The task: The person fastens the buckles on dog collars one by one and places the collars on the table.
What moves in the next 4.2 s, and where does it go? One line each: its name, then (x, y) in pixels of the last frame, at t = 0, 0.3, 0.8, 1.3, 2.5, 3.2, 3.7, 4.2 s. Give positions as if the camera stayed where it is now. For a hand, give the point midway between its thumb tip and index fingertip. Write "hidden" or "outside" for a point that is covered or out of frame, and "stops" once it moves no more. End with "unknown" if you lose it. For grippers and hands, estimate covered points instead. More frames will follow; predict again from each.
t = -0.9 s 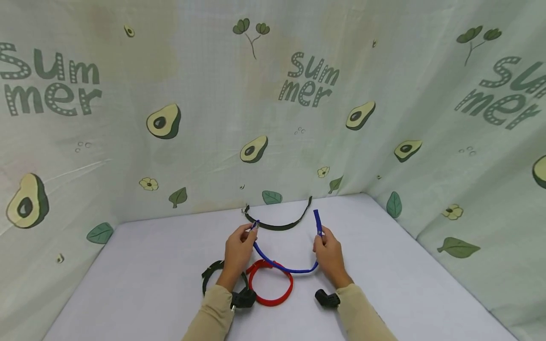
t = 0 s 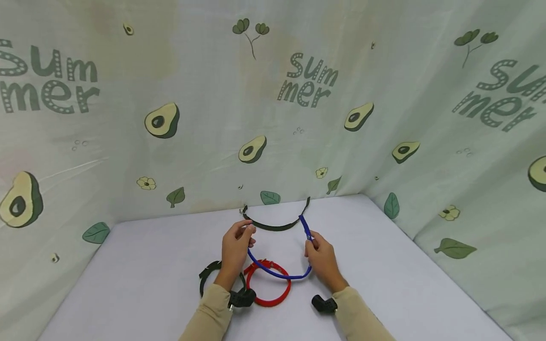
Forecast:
blue dog collar: (286, 277) (285, 276) (284, 283) (286, 289) (290, 291) (289, 296) (291, 295) (291, 288)
left hand: (253, 225) (252, 226) (258, 226) (267, 228) (281, 234) (288, 236) (290, 236) (283, 229)
right hand: (309, 238) (309, 235) (298, 238) (289, 241) (290, 242) (290, 243) (290, 245) (293, 247)

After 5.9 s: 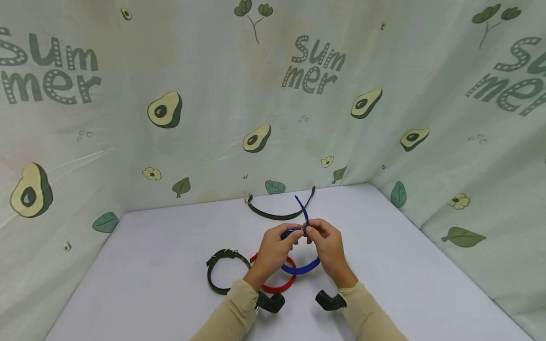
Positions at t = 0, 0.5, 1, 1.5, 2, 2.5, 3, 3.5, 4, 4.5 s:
left hand: (305, 232) (307, 233) (302, 227) (300, 226) (302, 228) (299, 228) (301, 226) (292, 219) (295, 221) (306, 232)
right hand: (308, 228) (317, 218) (310, 227) (313, 227) (310, 229) (305, 230) (305, 230) (308, 231) (309, 233) (311, 229)

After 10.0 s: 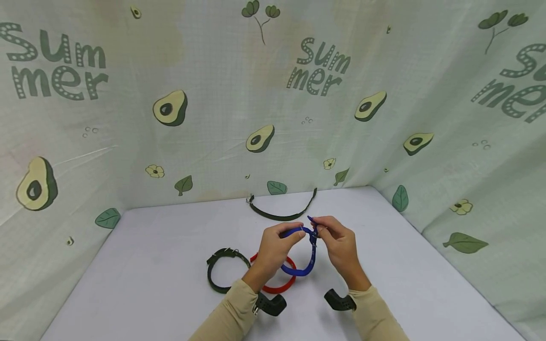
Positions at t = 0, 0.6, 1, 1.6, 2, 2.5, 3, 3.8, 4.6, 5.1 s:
blue dog collar: (300, 273) (299, 275) (299, 275) (298, 272) (298, 273) (301, 275) (303, 276) (307, 280) (317, 286) (319, 284)
left hand: (307, 230) (308, 232) (306, 231) (301, 228) (298, 227) (300, 228) (302, 231) (304, 234) (304, 248) (304, 251)
right hand: (318, 225) (316, 231) (313, 232) (309, 234) (307, 235) (307, 234) (309, 234) (312, 235) (318, 243) (326, 252)

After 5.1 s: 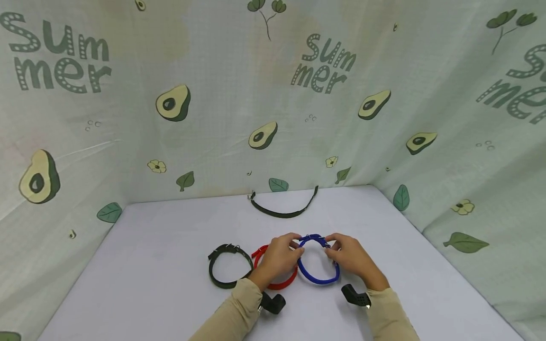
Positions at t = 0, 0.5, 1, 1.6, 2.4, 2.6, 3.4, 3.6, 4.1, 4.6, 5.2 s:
dark green dog collar: (285, 215) (285, 215) (285, 215) (285, 215) (285, 215) (285, 215) (287, 214) (288, 215) (289, 219) (296, 226) (305, 242)
left hand: (306, 248) (307, 251) (306, 253) (295, 237) (271, 220) (268, 218) (271, 214) (270, 217) (265, 219) (270, 220) (284, 223)
right hand: (327, 250) (330, 254) (328, 256) (326, 245) (315, 219) (315, 216) (308, 209) (308, 214) (315, 219) (320, 219) (331, 216)

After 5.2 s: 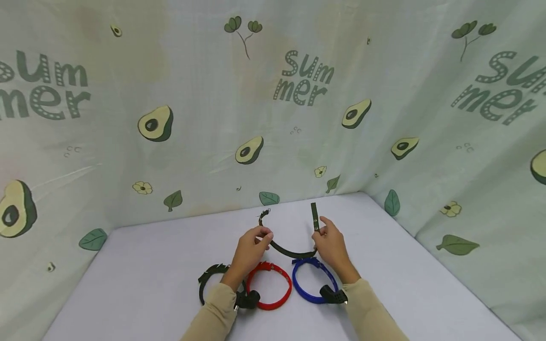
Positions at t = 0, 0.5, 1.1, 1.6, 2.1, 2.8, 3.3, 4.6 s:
dark green dog collar: (294, 255) (295, 269) (298, 288) (296, 290) (295, 293) (296, 293) (296, 296) (295, 303)
left hand: (274, 236) (268, 235) (273, 250) (268, 249) (269, 244) (271, 239) (274, 238) (284, 242)
right hand: (321, 226) (318, 235) (317, 247) (314, 248) (309, 249) (306, 249) (299, 259) (292, 261)

